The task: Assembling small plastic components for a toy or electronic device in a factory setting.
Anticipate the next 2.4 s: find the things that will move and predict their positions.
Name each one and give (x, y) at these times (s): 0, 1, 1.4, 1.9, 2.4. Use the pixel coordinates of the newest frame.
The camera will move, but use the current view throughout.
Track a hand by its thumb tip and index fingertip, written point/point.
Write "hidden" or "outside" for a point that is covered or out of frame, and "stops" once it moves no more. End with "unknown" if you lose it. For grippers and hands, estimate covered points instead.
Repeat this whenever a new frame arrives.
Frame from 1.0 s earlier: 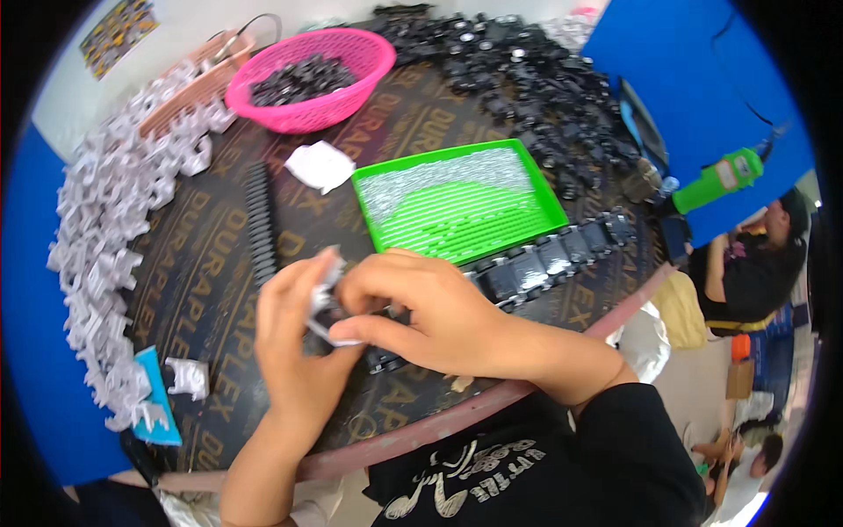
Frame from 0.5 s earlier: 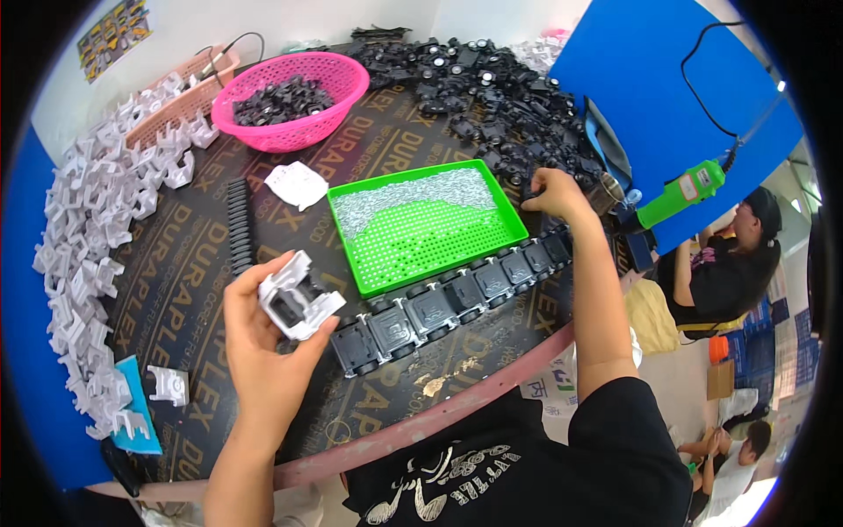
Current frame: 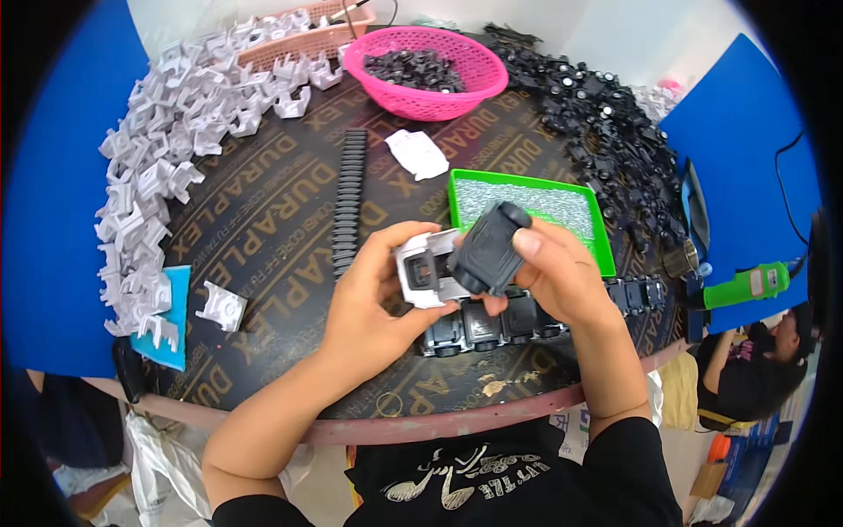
white plastic toy car shell with black insert: (429, 269) (421, 273) (427, 285) (426, 293) (418, 295)
black toy car chassis with wheels: (490, 249) (469, 266) (461, 275) (450, 275) (449, 304)
left hand: (454, 311)/(436, 231) (440, 310)/(422, 233) (443, 312)/(439, 232) (444, 309)/(442, 234) (445, 323)/(446, 287)
right hand: (509, 238)/(475, 237) (497, 271)/(489, 250) (484, 267)/(469, 266) (457, 303)/(462, 258) (451, 348)/(471, 288)

